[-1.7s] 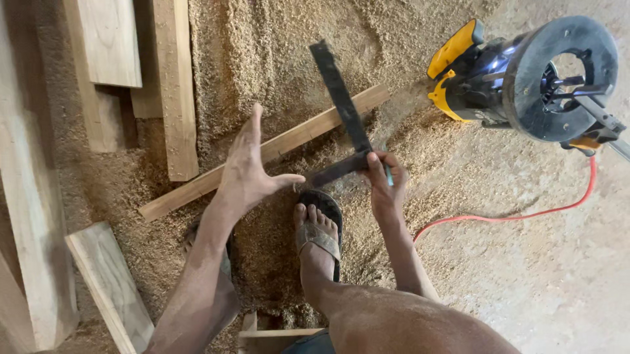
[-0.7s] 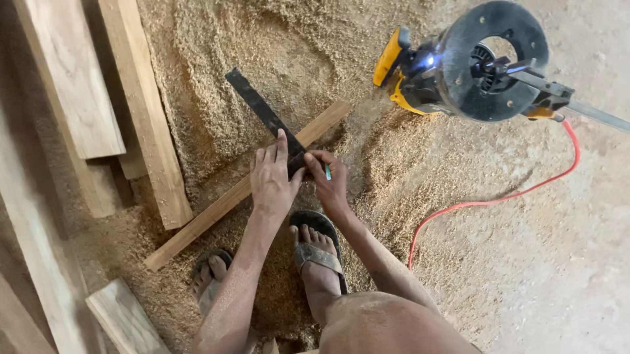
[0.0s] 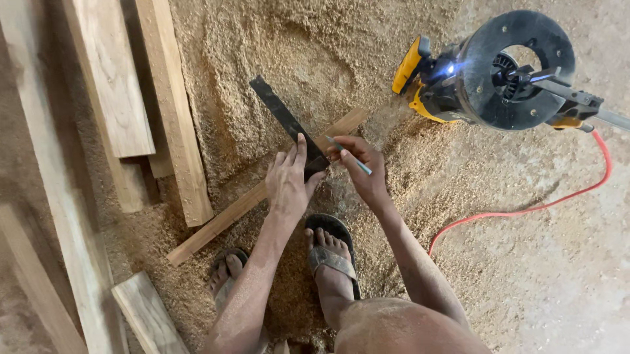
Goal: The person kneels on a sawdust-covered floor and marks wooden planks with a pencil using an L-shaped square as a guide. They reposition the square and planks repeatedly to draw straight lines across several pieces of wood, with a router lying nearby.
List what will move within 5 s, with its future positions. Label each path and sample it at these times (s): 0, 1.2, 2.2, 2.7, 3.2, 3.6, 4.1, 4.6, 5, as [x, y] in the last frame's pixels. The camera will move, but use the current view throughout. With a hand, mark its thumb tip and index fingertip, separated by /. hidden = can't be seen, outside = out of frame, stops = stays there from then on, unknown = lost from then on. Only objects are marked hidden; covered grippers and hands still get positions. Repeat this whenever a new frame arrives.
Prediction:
black L-shaped try square: [293, 128] [300, 130] [300, 127] [301, 125] [306, 131] [303, 125] stops
light blue pencil: [352, 158] [343, 183] [352, 177] [349, 174] [368, 166] [358, 157] [364, 169] [355, 150] [360, 161]
right hand: [344, 152]/[336, 139] [327, 170]/[327, 159] [335, 163]/[335, 157] [331, 160]/[327, 159] [355, 152]/[347, 148] [343, 148]/[339, 140] [350, 160]/[345, 155] [340, 143]/[336, 138] [346, 153]/[342, 147]

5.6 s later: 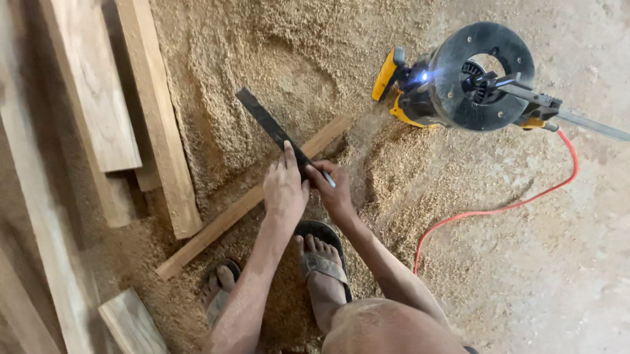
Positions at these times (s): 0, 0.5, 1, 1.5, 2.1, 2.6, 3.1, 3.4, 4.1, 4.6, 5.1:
black L-shaped try square: [278, 135] [330, 123] [306, 120] [313, 116] [316, 114] [317, 113] [321, 112] [320, 113] [317, 112] [321, 115] [385, 153]
light blue pencil: [328, 178] [369, 165] [353, 163] [353, 163] [375, 155] [368, 132] [370, 137] [384, 157] [370, 135] [376, 170] [423, 213]
left hand: [306, 182]/[282, 140] [327, 195]/[278, 140] [336, 168]/[313, 122] [335, 165]/[317, 122] [338, 164]/[320, 122] [342, 164]/[324, 120] [344, 163]/[327, 119] [344, 161]/[327, 118] [342, 165]/[325, 120] [346, 161]/[327, 117] [177, 172]/[172, 148]
right hand: [308, 166]/[304, 167] [354, 151]/[349, 156] [337, 149]/[332, 149] [340, 148]/[334, 150] [370, 143]/[362, 132] [357, 132]/[357, 126] [358, 136]/[358, 130] [371, 154]/[370, 151] [358, 134]/[357, 129] [367, 153]/[355, 152] [407, 190]/[400, 200]

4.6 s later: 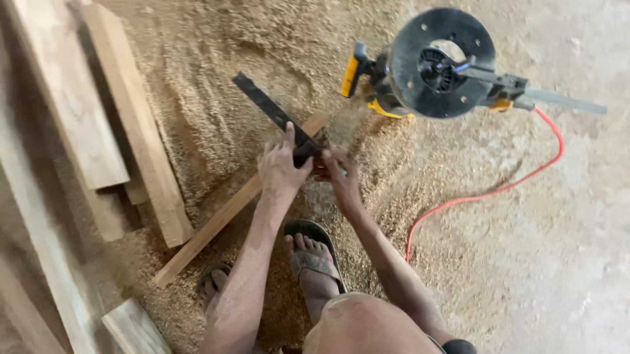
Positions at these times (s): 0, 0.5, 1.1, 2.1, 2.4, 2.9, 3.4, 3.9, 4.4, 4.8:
black L-shaped try square: [281, 119] [348, 150] [354, 152] [350, 144] [360, 124] [346, 135] [336, 142] [335, 142] [342, 139] [344, 141]
light blue pencil: [340, 168] [388, 207] [394, 210] [392, 202] [402, 186] [389, 191] [383, 202] stops
narrow brown wooden plank: [240, 199] [240, 199] [240, 199] [253, 156] [258, 49] [259, 15] [259, 15] [259, 15] [259, 15] outside
narrow pale wooden plank: [138, 126] [138, 126] [138, 126] [138, 126] [138, 126] [138, 126] [140, 104] [239, 74] [235, 75] [237, 79]
left hand: [310, 161]/[286, 121] [123, 189]/[131, 166] [5, 230]/[101, 174] [256, 169]/[246, 166] [258, 57]/[256, 58] [176, 200]/[145, 207] [172, 196]/[161, 196] [234, 174]/[213, 163] [253, 141]/[238, 111] [260, 109]/[252, 94]
right hand: [327, 152]/[318, 153] [371, 185]/[366, 196] [376, 187]/[373, 191] [376, 182]/[370, 181] [386, 162]/[382, 164] [371, 169]/[366, 169] [365, 179]/[359, 178] [361, 174]/[354, 175] [366, 176]/[360, 175] [367, 178]/[362, 178]

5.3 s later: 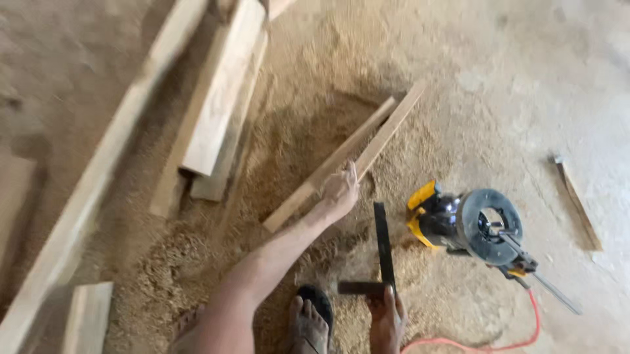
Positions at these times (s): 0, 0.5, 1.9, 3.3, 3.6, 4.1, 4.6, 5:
black L-shaped try square: [385, 256] [370, 270] [331, 250] [386, 297] [380, 298] [374, 289] [375, 288] [340, 268]
light blue pencil: hidden hidden hidden hidden outside outside outside [367, 333]
narrow brown wooden plank: [386, 133] [69, 248] outside outside stops
narrow pale wooden plank: [331, 164] [331, 164] [331, 164] [336, 175] [339, 175] [339, 173] [330, 192] [359, 190]
left hand: [354, 178]/[349, 162] outside outside [307, 207]/[283, 190] [299, 200]/[284, 198] [296, 231]/[285, 211] [284, 253]/[274, 220] [280, 244]/[285, 216]
right hand: [392, 289]/[384, 285] [377, 289]/[371, 283] [345, 282]/[338, 282] [397, 345]/[389, 339] [389, 343]/[384, 339] [384, 333]/[377, 329] [385, 330]/[379, 327] [354, 311]/[347, 311]

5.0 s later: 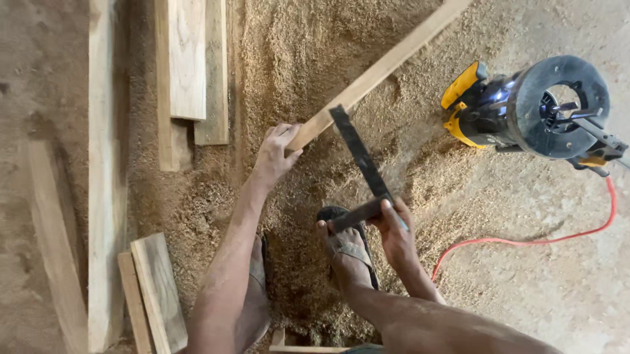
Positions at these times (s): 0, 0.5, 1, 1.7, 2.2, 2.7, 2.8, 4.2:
black L-shaped try square: [367, 167] [289, 131] [287, 124] [287, 124] [291, 122] [288, 115] stops
light blue pencil: [403, 223] [320, 177] [320, 169] [317, 169] [359, 161] [342, 138] stops
narrow pale wooden plank: [376, 75] [401, 79] stops
left hand: [302, 155]/[300, 125] [310, 174]/[285, 128] [300, 166]/[292, 127] [299, 165]/[293, 127] [307, 164]/[298, 126] stops
right hand: [386, 205]/[380, 206] [307, 163]/[300, 166] [307, 152]/[297, 160] [306, 153]/[298, 165] [346, 147]/[331, 142] [327, 132]/[323, 128] stops

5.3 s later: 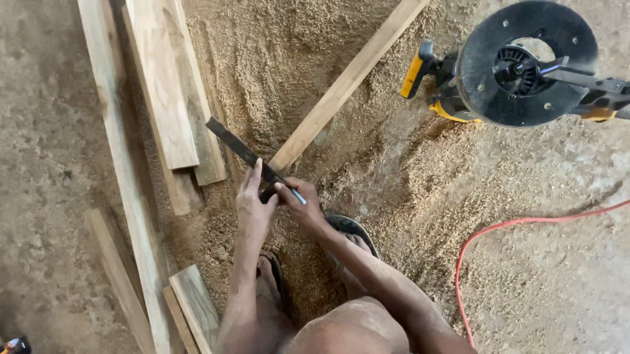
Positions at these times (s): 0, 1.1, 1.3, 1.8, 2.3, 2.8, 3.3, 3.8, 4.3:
black L-shaped try square: [252, 159] [278, 129] [278, 129] [278, 128] [279, 128] [279, 128] [278, 128] [279, 129] [271, 133]
light blue pencil: [297, 196] [320, 167] [321, 167] [325, 166] [335, 140] [319, 131] [342, 152] [323, 130] [358, 142]
left hand: [278, 196]/[258, 160] [302, 168]/[284, 132] [302, 167]/[284, 132] [305, 166]/[284, 133] [309, 165]/[285, 132] [310, 163]/[285, 131] [310, 164]/[285, 131] [308, 164]/[285, 132] [305, 172]/[279, 139]
right hand: [279, 184]/[274, 191] [303, 154]/[298, 162] [303, 154]/[300, 162] [310, 150]/[303, 162] [317, 140]/[314, 133] [304, 135]/[302, 126] [325, 150]/[323, 149] [307, 133]/[305, 129] [342, 130]/[333, 125]

